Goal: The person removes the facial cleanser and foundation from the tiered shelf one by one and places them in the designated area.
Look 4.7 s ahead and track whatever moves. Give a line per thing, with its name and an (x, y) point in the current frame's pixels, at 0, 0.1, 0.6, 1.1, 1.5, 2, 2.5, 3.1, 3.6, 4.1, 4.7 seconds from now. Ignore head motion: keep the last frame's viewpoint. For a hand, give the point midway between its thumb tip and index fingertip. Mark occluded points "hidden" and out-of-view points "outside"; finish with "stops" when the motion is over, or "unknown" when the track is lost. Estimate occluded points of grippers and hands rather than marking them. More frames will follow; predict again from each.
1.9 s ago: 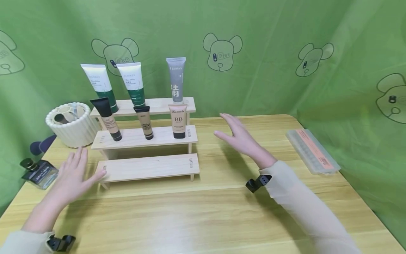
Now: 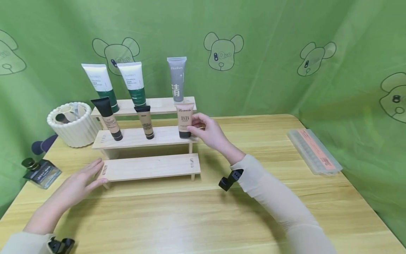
pink BB cream tube: (185, 121) (188, 119) (217, 106) (216, 118) (213, 127) stops
right hand: (198, 124) (202, 123) (227, 113) (228, 122) (225, 129) (225, 130) (227, 131) (232, 109) (201, 101) (170, 115) (160, 125)

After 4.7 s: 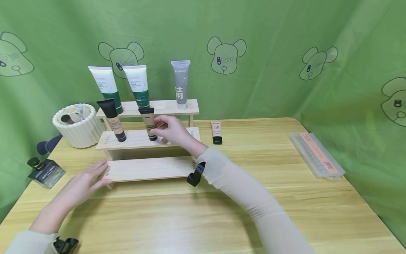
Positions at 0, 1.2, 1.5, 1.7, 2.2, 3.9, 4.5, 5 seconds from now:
small tan foundation tube: (149, 124) (187, 118) (212, 114) (224, 116) (238, 123) (238, 132) stops
right hand: (162, 127) (198, 122) (222, 119) (234, 120) (248, 126) (249, 130) (243, 106) (199, 104)

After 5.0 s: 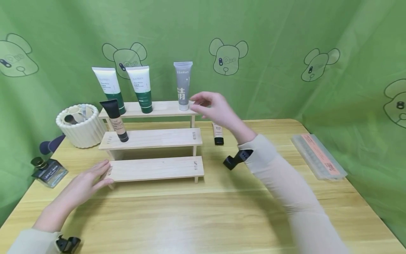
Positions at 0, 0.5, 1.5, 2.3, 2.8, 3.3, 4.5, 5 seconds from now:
black and beige foundation tube: (116, 121) (116, 121) (116, 121) (131, 120) (165, 111) (216, 99) (263, 125) (262, 129)
right hand: (201, 105) (156, 117) (129, 125) (143, 125) (175, 118) (224, 106) (271, 127) (272, 130)

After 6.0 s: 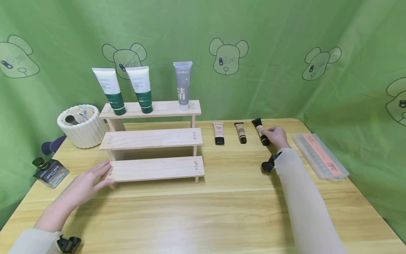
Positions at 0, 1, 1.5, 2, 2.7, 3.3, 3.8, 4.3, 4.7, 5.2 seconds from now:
gray facial cleanser tube: (183, 85) (183, 85) (183, 85) (183, 84) (185, 86) (209, 101) (221, 138) (225, 158) (226, 168) (226, 168)
right hand: (272, 131) (238, 98) (206, 90) (196, 86) (198, 88) (220, 103) (233, 137) (236, 155) (237, 162) (237, 162)

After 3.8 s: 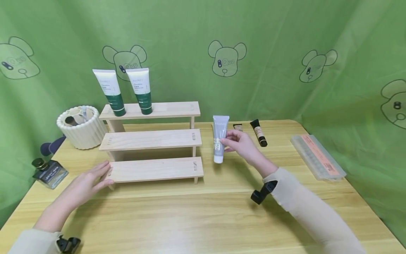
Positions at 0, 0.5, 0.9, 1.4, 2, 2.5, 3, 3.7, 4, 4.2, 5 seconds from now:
gray facial cleanser tube: (219, 138) (224, 158) (224, 168) stops
right hand: (231, 138) (235, 156) (236, 163) (236, 163) (235, 161) (237, 158) (232, 129) (184, 104) (173, 98) (163, 94) (156, 91)

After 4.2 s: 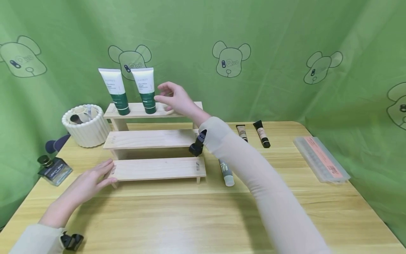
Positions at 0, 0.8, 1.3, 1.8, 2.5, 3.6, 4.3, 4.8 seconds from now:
white and green cleanser tube: (145, 90) (145, 90) (147, 95) (165, 107) (214, 128) (251, 162) (250, 165) (251, 166)
right hand: (167, 94) (160, 90) (162, 96) (179, 107) (227, 128) (263, 159) stops

